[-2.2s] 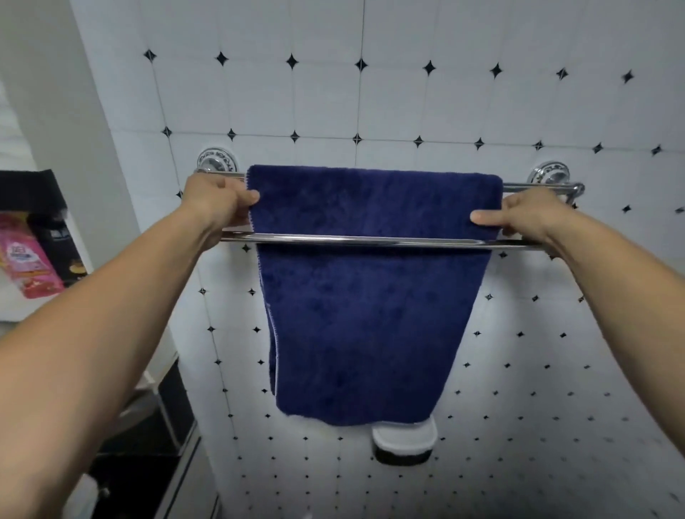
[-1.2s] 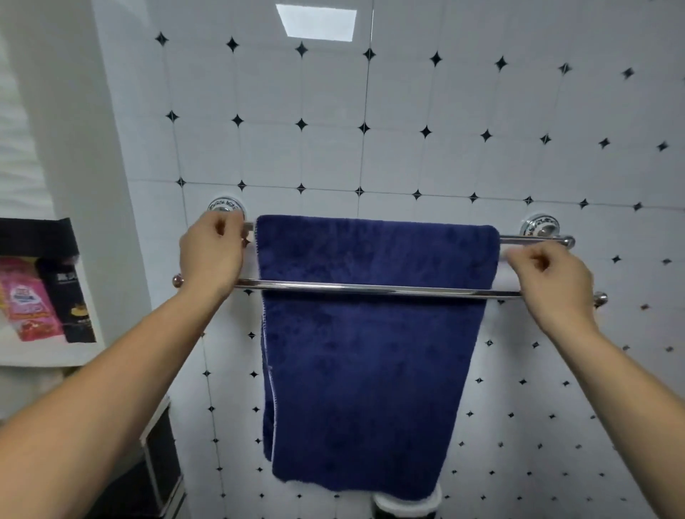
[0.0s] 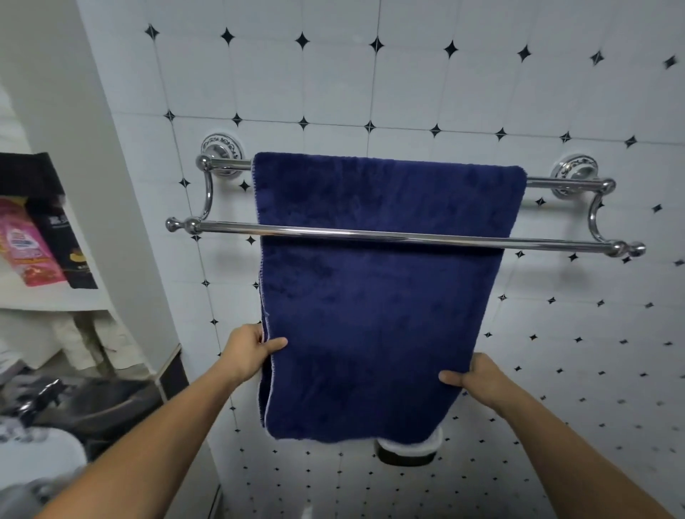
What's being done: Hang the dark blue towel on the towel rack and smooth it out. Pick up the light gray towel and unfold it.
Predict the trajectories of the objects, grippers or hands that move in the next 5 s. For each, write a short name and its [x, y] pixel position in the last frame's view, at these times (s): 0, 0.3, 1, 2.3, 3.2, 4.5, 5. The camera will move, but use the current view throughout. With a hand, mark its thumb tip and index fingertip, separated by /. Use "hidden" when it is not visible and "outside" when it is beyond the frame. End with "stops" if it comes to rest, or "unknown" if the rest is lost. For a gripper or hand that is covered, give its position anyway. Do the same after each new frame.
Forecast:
dark blue towel: [377, 294] [376, 298] [387, 285] [386, 278] [367, 289] stops
light gray towel: [27, 501] [27, 501] hidden hidden outside [118, 452] [379, 463]
left hand: [285, 345]/[283, 346] [274, 371]/[260, 374] [260, 171]/[250, 192] [292, 182]/[297, 148] outside [122, 392]/[85, 375] [262, 233]/[248, 256]
right hand: [438, 378]/[438, 358] [446, 407]/[457, 396] [515, 192]/[518, 217] [453, 201]/[464, 167] outside [302, 290]/[275, 291] [515, 308]/[533, 309]

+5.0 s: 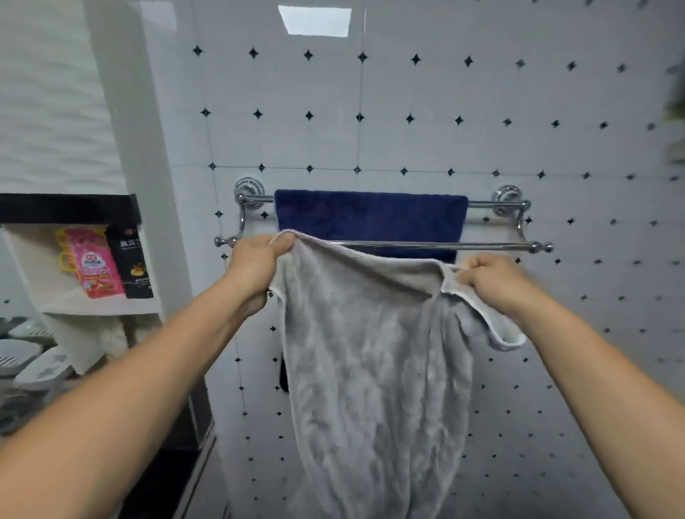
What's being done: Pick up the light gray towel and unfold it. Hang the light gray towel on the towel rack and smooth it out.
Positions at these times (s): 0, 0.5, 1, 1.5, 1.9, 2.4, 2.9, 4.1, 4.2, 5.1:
light gray towel: [375, 380] [385, 435] [327, 424] [320, 427] [345, 413] [349, 409] [330, 425] [310, 409] [306, 412] [321, 380]
left hand: [291, 240]/[284, 253] [215, 263]/[222, 264] [188, 262]/[203, 270] [298, 268]/[306, 280] [351, 304]/[363, 300] [340, 307]/[347, 305] [340, 318]/[339, 333] [263, 274]/[267, 281] [252, 281]/[257, 286] [242, 276]/[234, 288]
right hand: [459, 282]/[466, 279] [562, 338]/[540, 336] [498, 325]/[520, 341] [372, 294]/[385, 313] [355, 290]/[341, 306] [359, 293]/[361, 320] [341, 335]/[354, 346] [413, 449]/[418, 447] [408, 448]/[424, 438] [435, 284]/[438, 285]

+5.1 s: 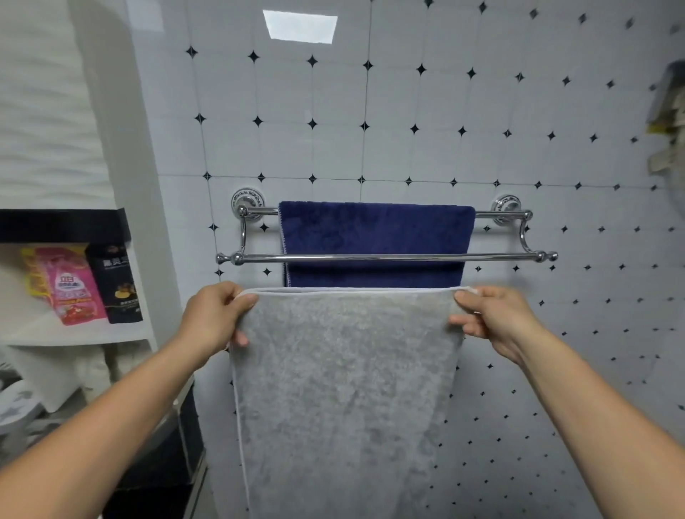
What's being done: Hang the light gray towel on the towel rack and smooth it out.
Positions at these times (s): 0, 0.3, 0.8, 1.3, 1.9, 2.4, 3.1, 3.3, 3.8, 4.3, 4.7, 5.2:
light gray towel: [345, 407] [358, 383] [377, 347] [389, 327] [387, 329] [388, 336] [374, 342] [371, 347] [366, 359] [373, 348] stops
left hand: [251, 296]/[243, 310] [273, 292]/[271, 293] [298, 272]/[297, 261] [305, 233]/[300, 235] [311, 242]/[296, 266] [306, 245]/[310, 265] [299, 395]/[292, 423] [294, 417]/[291, 448] [294, 445]/[289, 473] [299, 324]/[277, 309] [296, 288]/[281, 291] [288, 346]/[271, 351]
right hand: [454, 297]/[458, 299] [473, 290]/[485, 278] [463, 273]/[461, 265] [468, 231]/[463, 233] [463, 244]/[465, 263] [468, 251]/[467, 265] [459, 390]/[468, 424] [452, 414]/[464, 446] [447, 444]/[458, 474] [443, 299]/[448, 303] [455, 274]/[455, 286] [460, 325]/[463, 335]

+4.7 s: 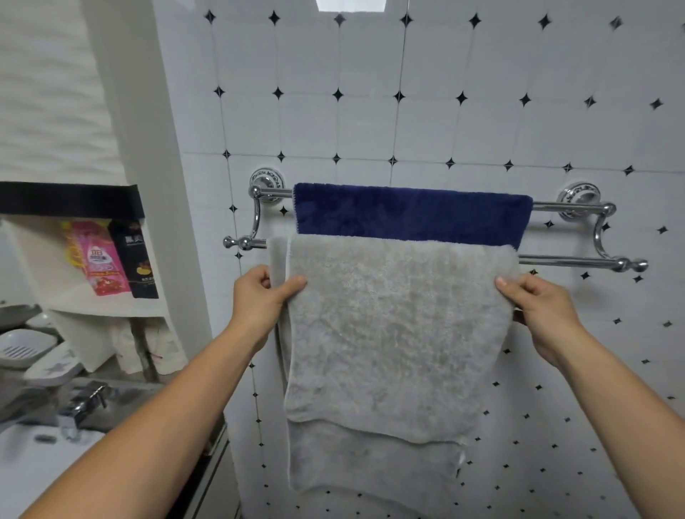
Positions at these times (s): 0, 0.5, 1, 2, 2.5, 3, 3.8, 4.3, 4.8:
left hand: [304, 279]/[288, 281] [293, 342]/[275, 344] [294, 289]/[266, 284] [282, 239]/[277, 243] [273, 246]/[270, 252] [272, 247]/[270, 247] [287, 231]/[273, 240] [274, 232]/[265, 239] [279, 237]/[267, 246]
right hand: [497, 278]/[495, 293] [498, 340]/[501, 353] [494, 302]/[492, 307] [489, 273]/[481, 261] [489, 248]/[469, 254] [502, 252]/[497, 253] [516, 259]/[524, 256] [517, 255]/[527, 252] [503, 249]/[511, 262]

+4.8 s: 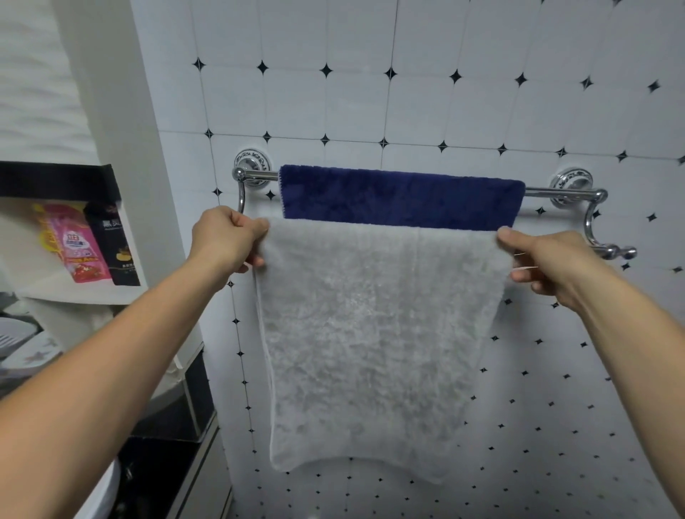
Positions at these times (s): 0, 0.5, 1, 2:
left hand: [265, 222]/[252, 231] [259, 221]/[248, 216] [284, 239]/[292, 225] [292, 317]/[289, 309]
right hand: [493, 236]/[501, 250] [506, 244]/[518, 243] [520, 254]/[519, 247] [450, 312]/[454, 297]

